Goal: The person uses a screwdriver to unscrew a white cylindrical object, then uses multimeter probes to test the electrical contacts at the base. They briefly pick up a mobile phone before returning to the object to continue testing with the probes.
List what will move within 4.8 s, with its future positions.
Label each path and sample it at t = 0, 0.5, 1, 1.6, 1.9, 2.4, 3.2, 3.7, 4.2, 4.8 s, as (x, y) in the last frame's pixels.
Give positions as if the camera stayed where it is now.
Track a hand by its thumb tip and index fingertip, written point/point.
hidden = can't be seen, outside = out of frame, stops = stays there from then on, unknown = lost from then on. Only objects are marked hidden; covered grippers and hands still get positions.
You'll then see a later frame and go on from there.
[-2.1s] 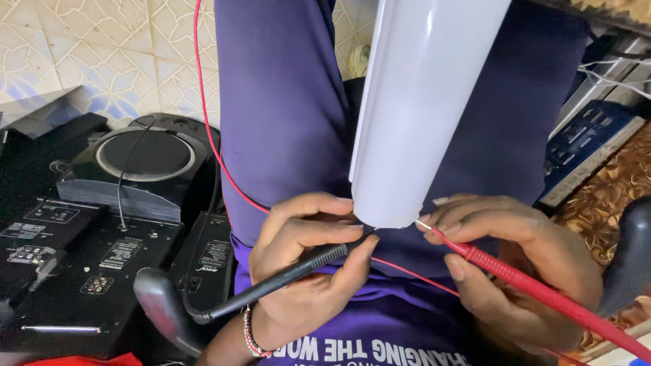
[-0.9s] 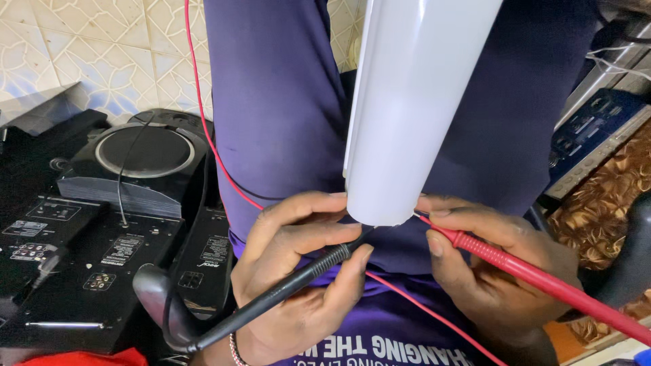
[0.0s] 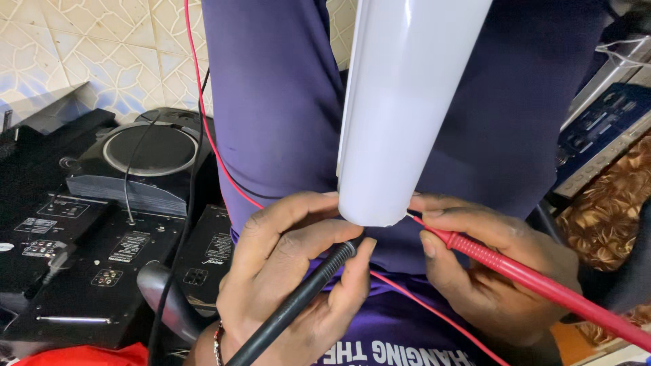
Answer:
white cylindrical LED lamp: (399, 102) (397, 102) (397, 104) (398, 104) (400, 104) (398, 104) (416, 81) (422, 78) (420, 82) (421, 84)
black multimeter probe: (297, 303) (301, 302) (301, 301) (306, 301) (308, 302) (302, 303) (249, 282) (259, 274) (265, 285) (267, 286)
red multimeter probe: (534, 283) (530, 281) (529, 280) (529, 282) (528, 282) (526, 283) (510, 266) (509, 251) stops
left hand: (366, 239)/(352, 222) (363, 239)/(352, 222) (363, 238)/(355, 222) (363, 240)/(359, 223) (363, 240)/(363, 225) (364, 243)/(360, 227) (339, 246)/(315, 243) (355, 249)/(328, 232) (359, 243)/(331, 233) (359, 236)/(330, 228)
right hand: (423, 234)/(421, 214) (420, 229)/(418, 217) (422, 232)/(418, 214) (421, 233)/(418, 213) (421, 231)/(420, 213) (420, 236)/(418, 215) (424, 245)/(432, 224) (405, 235)/(401, 216) stops

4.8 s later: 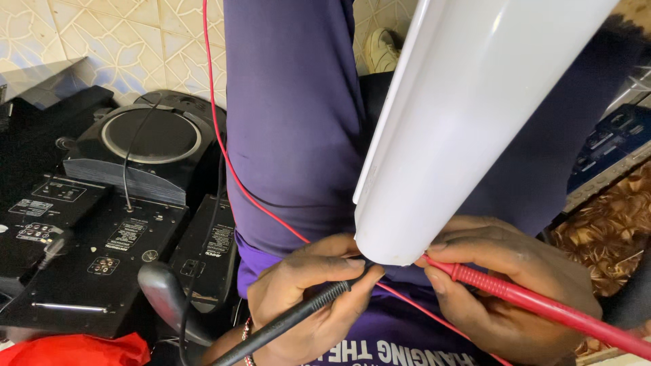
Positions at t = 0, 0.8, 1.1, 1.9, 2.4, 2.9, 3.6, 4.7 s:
white cylindrical LED lamp: (462, 117) (454, 131) (450, 138) (451, 142) (446, 144) (446, 146) (442, 148) (436, 151)
black multimeter probe: (288, 319) (283, 317) (277, 319) (275, 315) (271, 317) (265, 313) (268, 315) (271, 317)
red multimeter probe: (539, 304) (537, 301) (534, 300) (537, 312) (534, 312) (532, 313) (528, 311) (524, 309)
left hand: (382, 269)/(355, 263) (373, 269)/(341, 259) (376, 265)/(344, 254) (377, 267)/(350, 256) (374, 251)/(349, 247) (375, 252)/(352, 241) (379, 257)/(347, 248) (372, 252)/(345, 246)
right hand: (431, 267)/(423, 247) (435, 267)/(424, 244) (435, 267)/(425, 242) (447, 273)/(450, 258) (449, 279)/(456, 260) (446, 279)/(455, 261) (438, 275)/(445, 256) (428, 271)/(435, 250)

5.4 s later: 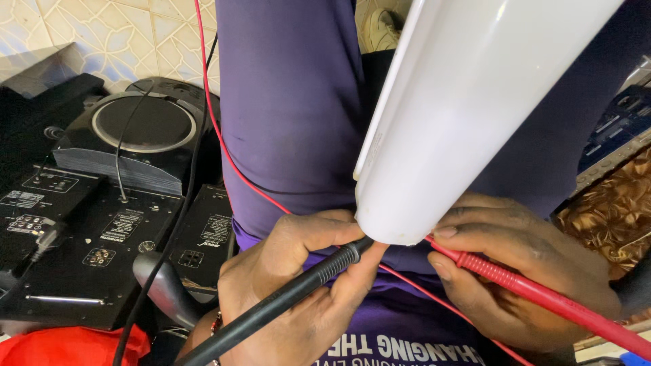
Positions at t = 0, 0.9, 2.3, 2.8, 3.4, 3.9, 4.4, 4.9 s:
black multimeter probe: (275, 303) (275, 303) (291, 270) outside outside stops
red multimeter probe: (539, 294) (539, 293) (377, 297) (346, 321) stops
left hand: (377, 231)/(352, 228) (380, 232)/(352, 229) (355, 248)/(336, 239) (307, 253)/(288, 276) (387, 233)/(404, 218) (439, 212)/(463, 226) (424, 255)/(435, 269) (274, 188)/(314, 191)
right hand: (430, 251)/(440, 230) (432, 248)/(442, 229) (386, 302)/(353, 259) (535, 197)/(562, 157) (543, 37)/(535, 41) (526, 284)/(505, 219) (385, 246)/(379, 229) (371, 270)/(365, 255)

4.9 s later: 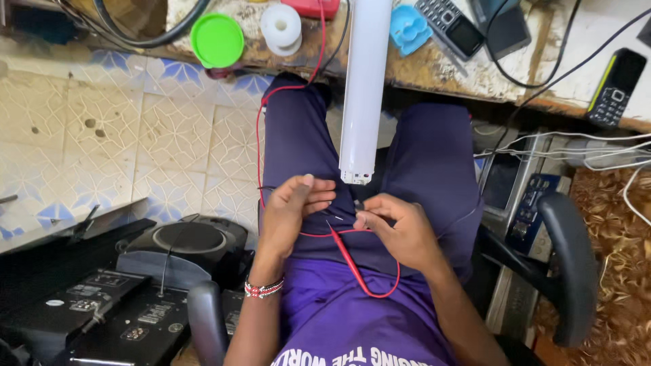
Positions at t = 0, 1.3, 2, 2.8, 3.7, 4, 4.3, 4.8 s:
white cylindrical LED lamp: (364, 81) (369, 127) (374, 128) (377, 126) (377, 99) (377, 85) (373, 75) (369, 62)
thin black charging cable: (488, 163) (455, 162) (457, 161) (462, 158) (475, 138) (480, 134) (484, 125) (491, 127)
left hand: (309, 177)/(326, 184) (368, 177)/(374, 179) (374, 176)/(381, 180) (379, 176)/(384, 186) (377, 180)/(383, 189) (379, 179)/(384, 183) (374, 183)/(380, 181) (368, 185)/(374, 181)
right hand: (359, 217)/(355, 211) (374, 196)/(370, 207) (382, 192)/(377, 207) (384, 190)/(379, 206) (381, 189)/(379, 207) (382, 191)/(383, 210) (376, 191)/(385, 208) (369, 192)/(375, 200)

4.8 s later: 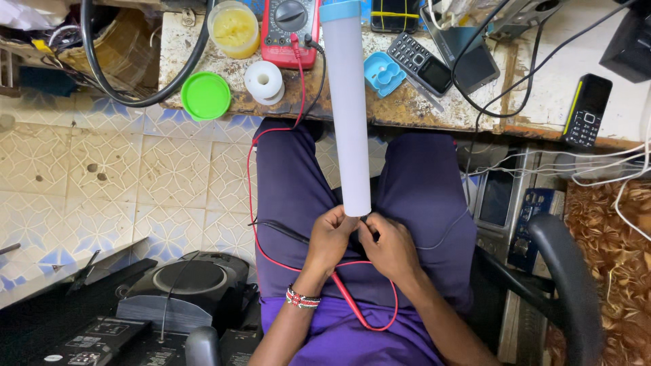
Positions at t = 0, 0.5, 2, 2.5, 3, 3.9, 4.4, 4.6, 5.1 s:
white cylindrical LED lamp: (349, 104) (349, 105) (360, 131) (359, 133) stops
thin black charging cable: (470, 158) (469, 156) (452, 157) stops
left hand: (358, 217)/(365, 213) (358, 218)/(365, 214) (381, 210)/(383, 230) (376, 207)/(388, 218) (365, 216)/(376, 217) (351, 208)/(363, 209) (351, 207)/(363, 210) (367, 211)/(369, 222) (369, 211)/(367, 223)
right hand: (360, 225)/(367, 232) (360, 225)/(366, 231) (379, 228)/(384, 241) (374, 229)/(384, 239) (374, 229)/(383, 232) (421, 201)/(413, 216) (405, 204)/(401, 213) (390, 212)/(387, 219) (374, 220)/(373, 227)

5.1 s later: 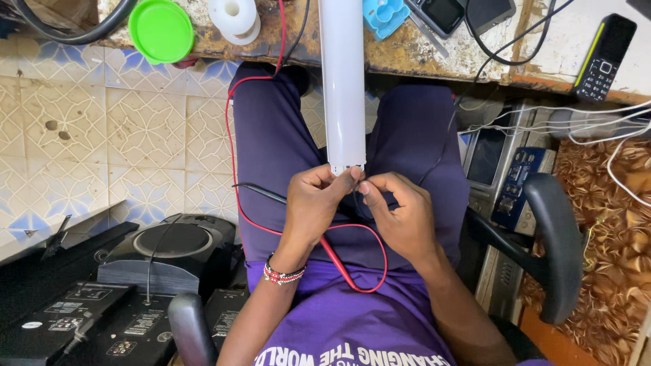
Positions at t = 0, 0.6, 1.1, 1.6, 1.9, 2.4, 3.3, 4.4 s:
white cylindrical LED lamp: (344, 81) (343, 79) (342, 65) (341, 57) (341, 56) (342, 60) (335, 15) (335, 15)
thin black charging cable: (453, 114) (454, 113) (451, 104) (448, 113) (449, 113) (438, 114) (452, 89) (452, 89)
left hand: (359, 172)/(357, 186) (363, 169)/(362, 183) (349, 180)/(353, 178) (345, 178)/(351, 175) (344, 177)/(351, 176) (347, 179)/(351, 187) outside outside
right hand: (364, 182)/(363, 190) (362, 185)/(360, 192) (350, 186)/(347, 189) (345, 185)/(345, 184) (346, 184)/(346, 183) (348, 189)/(347, 189) (402, 175)/(394, 179) (390, 181)/(383, 184)

